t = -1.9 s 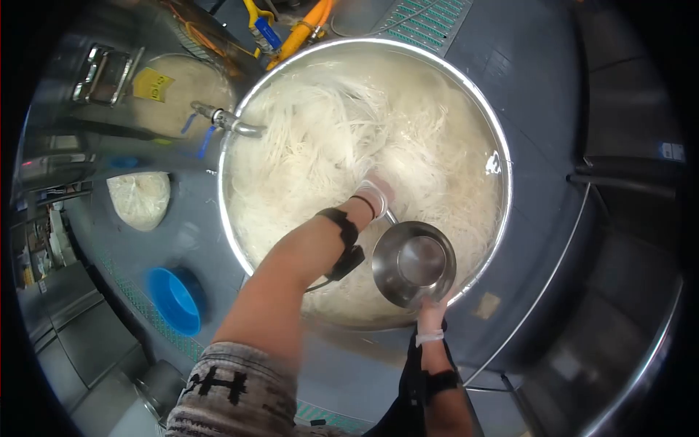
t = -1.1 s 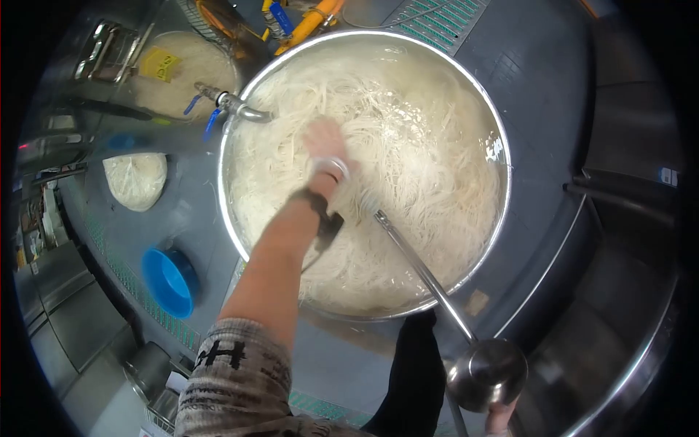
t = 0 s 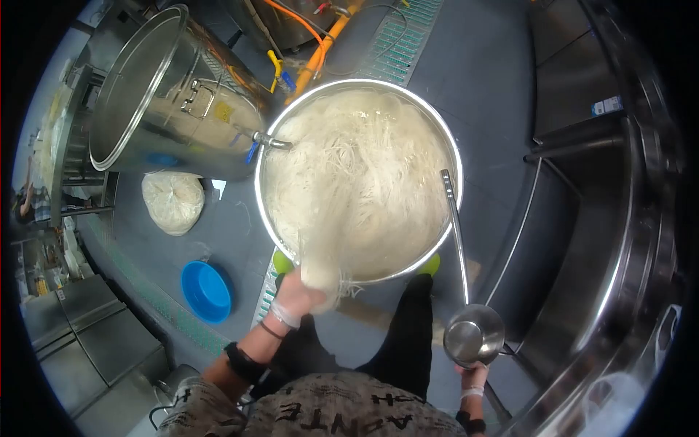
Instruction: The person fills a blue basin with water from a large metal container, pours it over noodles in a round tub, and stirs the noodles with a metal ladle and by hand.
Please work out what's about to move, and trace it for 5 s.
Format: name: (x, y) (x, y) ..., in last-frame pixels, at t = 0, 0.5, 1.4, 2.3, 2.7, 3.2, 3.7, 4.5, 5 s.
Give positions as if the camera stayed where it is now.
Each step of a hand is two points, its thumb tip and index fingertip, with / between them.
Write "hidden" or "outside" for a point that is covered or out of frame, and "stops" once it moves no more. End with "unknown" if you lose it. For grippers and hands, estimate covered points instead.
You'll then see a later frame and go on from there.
long-handled metal ladle: (467, 308) (472, 305) (335, 256) (323, 253) (314, 246) stops
white noodles: (330, 229) (430, 180) (345, 170) (366, 149) (335, 173) (342, 168) (345, 174) (340, 174) (338, 165)
left hand: (326, 289)/(325, 263) (475, 211)/(484, 179) (286, 235)/(292, 244) (298, 233)/(300, 242) (293, 232)/(294, 241) (298, 232)/(296, 240) (297, 236)/(297, 244) (300, 237)/(299, 241) (303, 236)/(302, 241)
right hand: (472, 364)/(480, 348) (471, 361)/(476, 346) (393, 217)/(398, 208) (403, 153)/(411, 139) (353, 149)/(353, 145) (353, 199)/(349, 190) (338, 158)/(342, 151) (351, 176)/(357, 169) (344, 171)/(345, 161)

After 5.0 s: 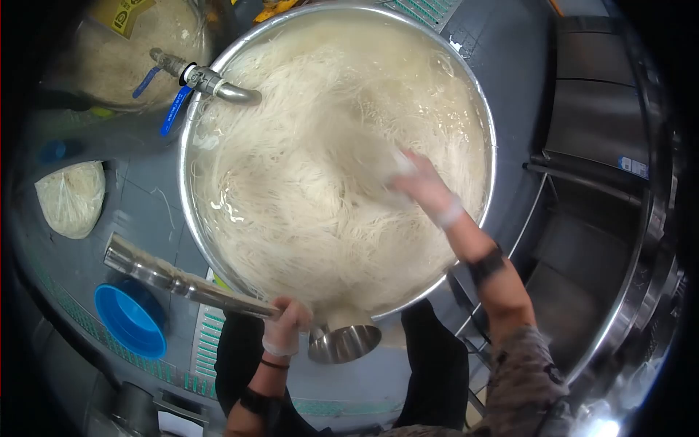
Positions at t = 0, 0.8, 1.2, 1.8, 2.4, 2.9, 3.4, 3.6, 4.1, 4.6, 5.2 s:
long-handled metal ladle: (312, 328) (304, 328) (315, 328) (305, 324) (292, 325) (284, 319) (285, 322) (287, 322) (316, 322) (330, 327) (489, 347)
white noodles: (360, 158) (348, 159) (494, 137) (364, 179) (341, 159) (342, 159) (339, 167) (347, 179) (353, 177) (352, 161) (352, 161)
left hand: (297, 306)/(296, 314) (298, 306)/(297, 311) (305, 299)/(304, 304) (294, 304)/(291, 310) (287, 306)/(284, 305) (279, 299)/(278, 306) (279, 303)/(277, 303) (279, 302)/(277, 302) (285, 296)/(283, 310) (295, 296)/(294, 312) (428, 258)/(437, 277)
right hand: (388, 181)/(383, 157) (364, 146)/(357, 134) (577, 147)/(559, 119) (389, 179)/(378, 173) (357, 123)/(358, 109) (367, 160)/(386, 141) (363, 209)/(369, 186) (382, 191)/(388, 172) (392, 217)/(416, 195) (461, 139)/(480, 107) (535, 416)/(551, 348)

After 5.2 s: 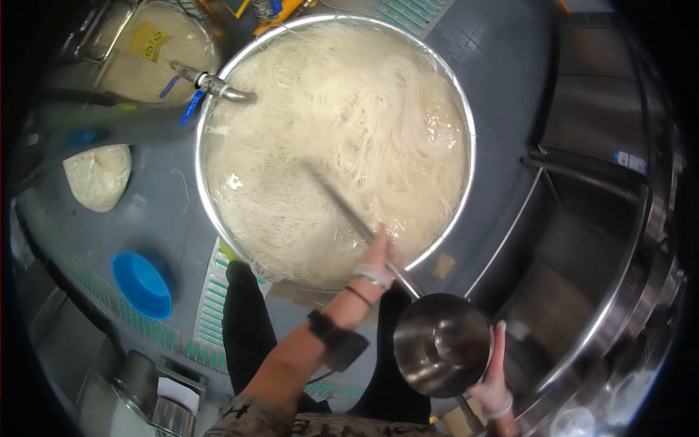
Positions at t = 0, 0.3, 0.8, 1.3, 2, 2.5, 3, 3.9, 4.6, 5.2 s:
long-handled metal ladle: (424, 306) (395, 246) (384, 217) (440, 204) (152, 254) (172, 219) (173, 218) (168, 260) (167, 210) (171, 212)
white noodles: (336, 151) (336, 151) (336, 151) (336, 151) (320, 148) (370, 153) (331, 159) stops
left hand: (378, 224)/(386, 241) (367, 176)/(375, 193) (361, 185)/(362, 184) (389, 171)/(385, 172) (182, 238)/(188, 247) (203, 223)/(205, 233) (201, 220)/(204, 232) (186, 259)/(199, 266) (163, 301)/(177, 301) (138, 332)/(138, 326)
right hand: (464, 387)/(496, 322) (426, 300)/(458, 266) (409, 266)/(443, 231) (574, 312)/(587, 234) (274, 144)/(268, 126) (441, 187)/(436, 169) (239, 174)/(241, 155) (250, 312)/(247, 292) (210, 272)/(215, 264) (174, 337)/(190, 321)

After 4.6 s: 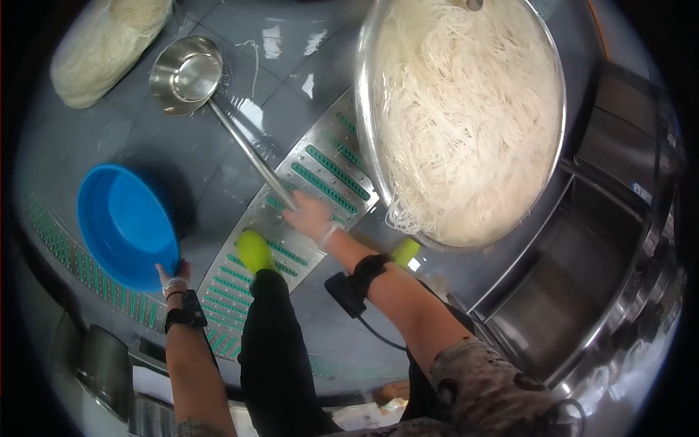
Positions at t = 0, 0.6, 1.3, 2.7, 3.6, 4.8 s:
blue plastic basin: (128, 228) (118, 253) hidden hidden hidden hidden
left hand: (155, 261)/(176, 261) (121, 324)/(119, 311) unknown
right hand: (288, 211)/(295, 199) (287, 363)/(305, 312) unknown

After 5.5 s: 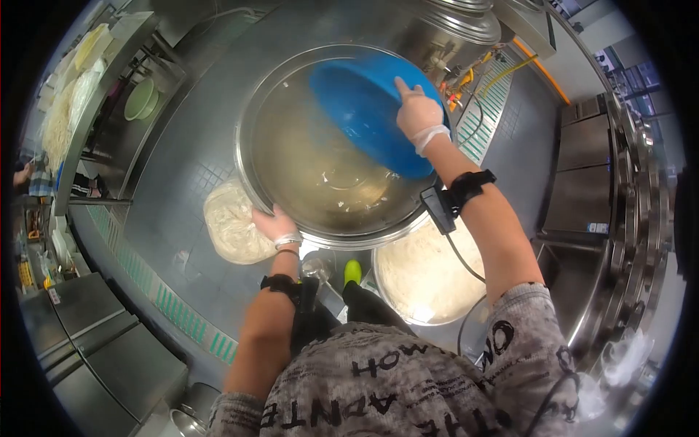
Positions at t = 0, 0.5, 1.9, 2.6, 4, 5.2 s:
long-handled metal ladle: (322, 271) (322, 271) (322, 271) (322, 271) (322, 271) (446, 274)
blue plastic basin: (377, 113) (367, 148) (512, 263) (520, 273) (437, 362) (424, 360)
left hand: (276, 204)/(259, 203) (278, 205)/(255, 203) (271, 203)/(257, 200) (272, 201)/(256, 199) (341, 295)/(336, 297) (458, 326)/(457, 331)
right hand: (410, 108)/(402, 80) (380, 158)/(392, 145) (544, 307)/(545, 307) (543, 282)/(548, 281) (431, 387)/(430, 387) (450, 368)/(446, 360)

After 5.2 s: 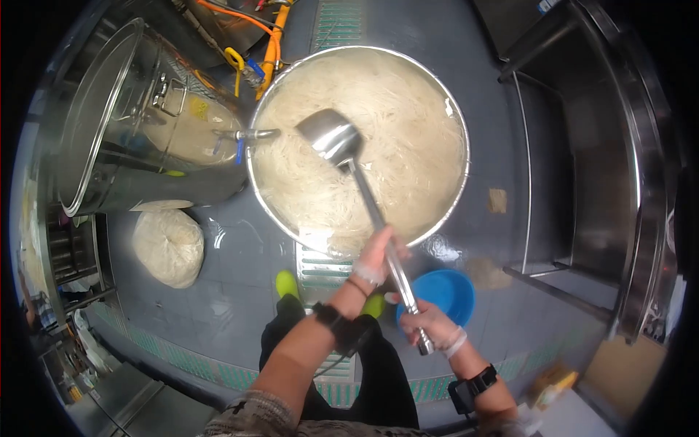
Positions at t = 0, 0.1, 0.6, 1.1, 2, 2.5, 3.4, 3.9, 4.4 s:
long-handled metal ladle: (349, 161) (360, 133) (311, 117) (338, 154) (404, 174) (355, 124) (399, 233) (354, 232) (331, 220)
left hand: (388, 226)/(391, 236) (387, 188)/(390, 197) (315, 145)/(313, 145) (357, 187)/(349, 184) (416, 230)/(409, 225) (374, 150)/(369, 150) (438, 280)/(431, 279) (384, 244)/(384, 251) (340, 238)/(336, 243)
right hand: (402, 318)/(394, 303) (391, 276)/(388, 262) (299, 185)/(305, 181) (369, 246)/(378, 234) (402, 311)/(413, 296) (383, 205)/(392, 194) (450, 363)/(459, 344) (408, 295)/(411, 279) (325, 294)/(340, 277)

